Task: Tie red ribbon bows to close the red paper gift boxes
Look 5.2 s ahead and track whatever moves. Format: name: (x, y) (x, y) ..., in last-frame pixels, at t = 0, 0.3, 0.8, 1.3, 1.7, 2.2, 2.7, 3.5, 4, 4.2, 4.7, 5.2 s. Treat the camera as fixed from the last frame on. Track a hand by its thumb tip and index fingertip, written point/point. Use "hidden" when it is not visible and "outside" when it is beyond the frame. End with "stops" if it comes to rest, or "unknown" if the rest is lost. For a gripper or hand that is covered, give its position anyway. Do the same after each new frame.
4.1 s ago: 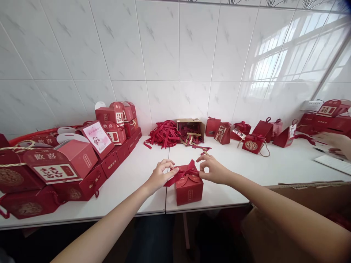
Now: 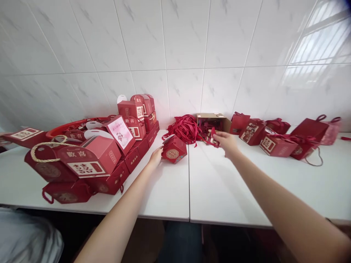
red gift box with gold emblem and red cord: (174, 150) (188, 152) (222, 159) (320, 233) (283, 216) (291, 223) (310, 239) hidden hidden hidden hidden hidden
long red ribbon: (213, 138) (272, 140) (285, 209) (277, 226) (281, 234) (281, 236) (283, 240) (254, 207) (242, 200) (238, 199) (232, 196) (227, 194)
right hand: (212, 136)/(213, 135) (285, 94)/(286, 95) (242, 154)/(244, 156) (234, 171)/(235, 176) (237, 177)/(239, 183) (236, 181)/(240, 187) (232, 183)/(236, 188) (251, 168)/(251, 174) (228, 183)/(235, 194) (223, 182)/(228, 192) (220, 189)/(226, 198) (219, 189)/(220, 199)

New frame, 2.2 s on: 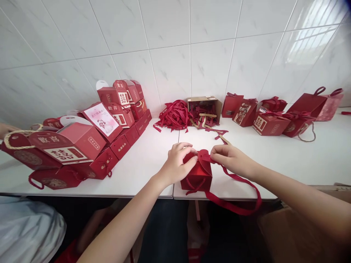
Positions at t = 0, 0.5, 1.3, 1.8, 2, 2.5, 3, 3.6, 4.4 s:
red gift box with gold emblem and red cord: (197, 172) (196, 175) (198, 177) (206, 182) (207, 182) (209, 185) (209, 188) (209, 182) (196, 177)
long red ribbon: (248, 203) (250, 207) (219, 178) (211, 173) (208, 172) (204, 171) (199, 169) (199, 167) (192, 162)
left hand: (196, 158)/(199, 157) (197, 159)/(199, 161) (188, 163)/(191, 160) (184, 161)/(184, 159) (185, 164)/(186, 160) (192, 170)/(189, 162) (190, 159)/(189, 169) (182, 163)/(182, 163) (175, 160)/(171, 168)
right hand: (211, 157)/(215, 163) (209, 159)/(212, 164) (216, 139)/(218, 146) (197, 158)/(206, 168) (193, 157)/(201, 168) (192, 165)/(200, 173) (191, 165)/(194, 175) (211, 176)/(231, 177) (200, 159)/(217, 167)

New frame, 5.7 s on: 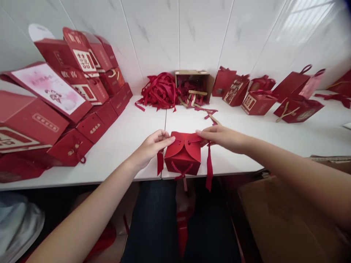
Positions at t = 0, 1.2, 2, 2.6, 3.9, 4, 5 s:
red gift box with gold emblem and red cord: (183, 154) (182, 158) (179, 159) (179, 159) (178, 168) (180, 168) (170, 173)
long red ribbon: (185, 142) (185, 146) (183, 142) (175, 143) (169, 147) (171, 147) (167, 150)
left hand: (175, 141)/(171, 142) (159, 149)/(152, 149) (144, 140)/(146, 136) (115, 89)/(119, 88) outside/(122, 29) outside/(121, 24) (140, 2)/(153, 21)
right hand: (193, 134)/(197, 146) (204, 148)/(210, 144) (205, 142)/(197, 123) (226, 90)/(217, 97) (227, 14)/(218, 42) (230, 12)/(220, 39) (195, 37)/(196, 50)

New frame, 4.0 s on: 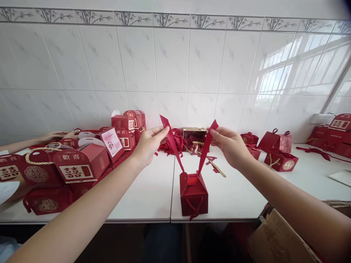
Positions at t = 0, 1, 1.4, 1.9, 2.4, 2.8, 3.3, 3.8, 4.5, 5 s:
red gift box with gold emblem and red cord: (194, 194) (189, 195) (189, 195) (189, 195) (191, 196) (191, 196) (191, 196) (189, 201) (198, 202) (195, 200)
long red ribbon: (192, 176) (190, 178) (189, 179) (185, 169) (190, 183) (188, 185) (191, 186) (189, 188) (194, 183) (196, 184)
left hand: (172, 127)/(175, 127) (186, 129)/(186, 126) (194, 145)/(190, 137) (185, 146)/(188, 146) (145, 176)/(153, 166) (175, 182)/(171, 181) (183, 184)/(173, 192) (177, 199)/(175, 207) (189, 188)/(198, 186) (195, 187)/(201, 189)
right hand: (211, 130)/(210, 134) (201, 134)/(201, 135) (195, 144)/(195, 150) (196, 158)/(188, 157) (236, 182)/(239, 187) (200, 177)/(204, 181) (197, 184)/(212, 188) (204, 182)/(209, 189) (193, 187)/(194, 189) (201, 192)/(201, 189)

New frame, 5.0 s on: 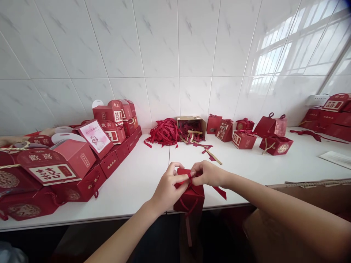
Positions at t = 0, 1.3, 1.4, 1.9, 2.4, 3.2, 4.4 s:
red gift box with gold emblem and red cord: (190, 193) (185, 190) (185, 190) (178, 193) (177, 197) (229, 138) (229, 138)
long red ribbon: (190, 176) (186, 177) (186, 177) (179, 180) (179, 184) (229, 132) (229, 132)
left hand: (189, 180)/(195, 181) (180, 171)/(179, 179) (181, 170)/(179, 180) (171, 172)/(168, 181) (171, 179)/(166, 189) (154, 180)/(149, 173) (90, 132)/(78, 135)
right hand: (195, 184)/(195, 181) (197, 173)/(197, 176) (196, 174)/(197, 176) (193, 182)/(196, 187) (192, 207)/(193, 185) (207, 164)/(207, 151) (212, 195)/(204, 185)

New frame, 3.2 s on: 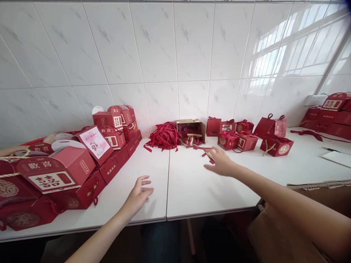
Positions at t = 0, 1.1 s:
left hand: (154, 186)/(150, 178) (91, 139)/(78, 142)
right hand: (207, 167)/(207, 154) (213, 200)/(206, 189)

